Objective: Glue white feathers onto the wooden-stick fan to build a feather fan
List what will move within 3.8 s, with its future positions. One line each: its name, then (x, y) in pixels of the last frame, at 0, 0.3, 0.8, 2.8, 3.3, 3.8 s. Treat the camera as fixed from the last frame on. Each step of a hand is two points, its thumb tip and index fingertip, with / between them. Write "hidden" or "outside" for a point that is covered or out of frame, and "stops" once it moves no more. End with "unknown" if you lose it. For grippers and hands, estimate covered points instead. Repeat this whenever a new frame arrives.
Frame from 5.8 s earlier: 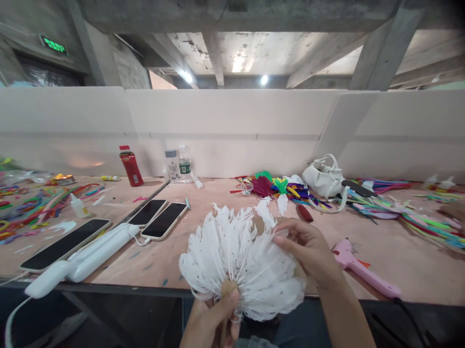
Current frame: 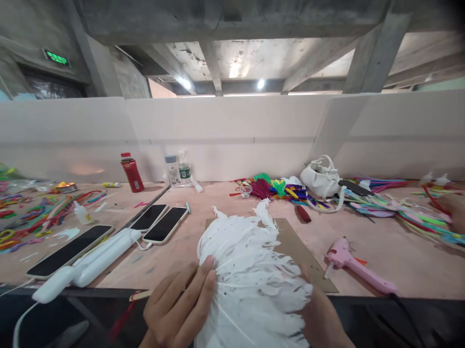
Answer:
white feather fan with wooden stick: (246, 282) (233, 286) (206, 274) (260, 240) (242, 238) (242, 239)
single white feather: hidden hidden hidden (369, 225) (304, 227) (247, 252)
left hand: (206, 290)/(214, 279) (204, 281)/(209, 279) (202, 267)/(201, 267) (258, 254)/(255, 244) (236, 234)/(197, 217) (250, 251)/(247, 261)

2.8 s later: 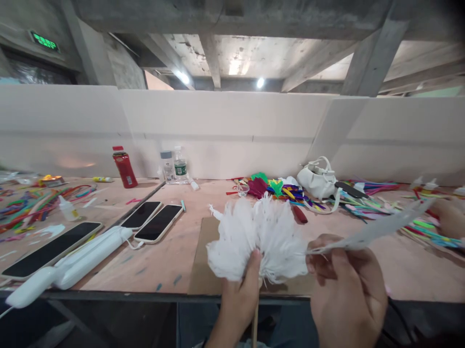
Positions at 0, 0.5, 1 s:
white feather fan with wooden stick: (257, 242) (240, 239) (240, 240)
single white feather: (374, 230) (304, 229) (244, 254)
left hand: (256, 256)/(252, 246) (232, 235)/(192, 217) (247, 253)/(243, 263)
right hand: (333, 247)/(333, 251) (297, 254)/(297, 254) (259, 264)/(255, 274)

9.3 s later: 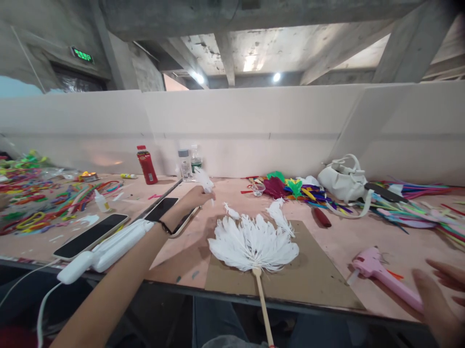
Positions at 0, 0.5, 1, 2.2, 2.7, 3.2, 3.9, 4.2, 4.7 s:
white feather fan with wooden stick: (254, 246) (254, 246) (250, 241) (276, 254) (279, 263) (275, 261) (268, 262) stops
single white feather: hidden (285, 231) (337, 239) (362, 265) (341, 255) (330, 260) (325, 258) (326, 258) (315, 242)

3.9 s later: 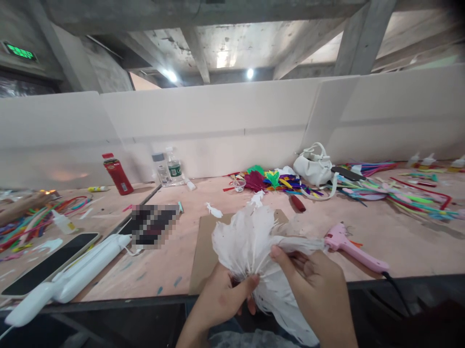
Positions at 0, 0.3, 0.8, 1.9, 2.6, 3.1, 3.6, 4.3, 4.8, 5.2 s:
white feather fan with wooden stick: (254, 255) (254, 254) (255, 256) (258, 247) (243, 238) (253, 228) (254, 227) (258, 232) (261, 232) (268, 230)
single white feather: (294, 245) (294, 244) (283, 232) hidden hidden hidden hidden hidden hidden hidden
left hand: (260, 273)/(257, 269) (258, 272)/(256, 264) (258, 273)/(252, 296) (246, 260)/(245, 265) (235, 253)/(233, 275) (241, 250)/(243, 250) (238, 254)/(245, 255) (242, 250)/(226, 238) (240, 250)/(226, 238) (223, 265)/(223, 273)
right hand: (275, 250)/(275, 247) (274, 248)/(273, 246) (276, 236)/(278, 239) (289, 204)/(286, 198) unknown

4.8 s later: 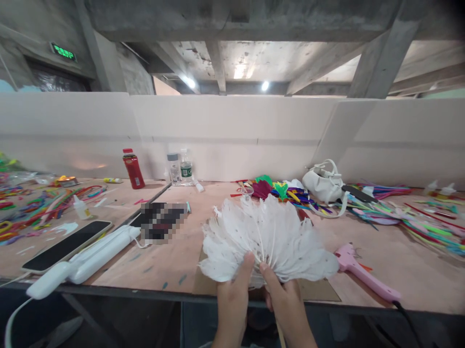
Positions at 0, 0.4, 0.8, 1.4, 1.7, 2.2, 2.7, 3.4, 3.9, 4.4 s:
white feather fan with wooden stick: (265, 242) (274, 240) (278, 240) (273, 239) (272, 239) (271, 240) (268, 241) (268, 243) (272, 250) (276, 250)
left hand: (248, 255)/(234, 241) (232, 266)/(230, 275) (206, 268)/(200, 259) (207, 265)/(202, 257) (209, 267)/(202, 253) (207, 267)/(209, 253) (206, 269)/(210, 283) (207, 270)/(207, 264) (215, 268)/(215, 253) (268, 285)/(263, 268)

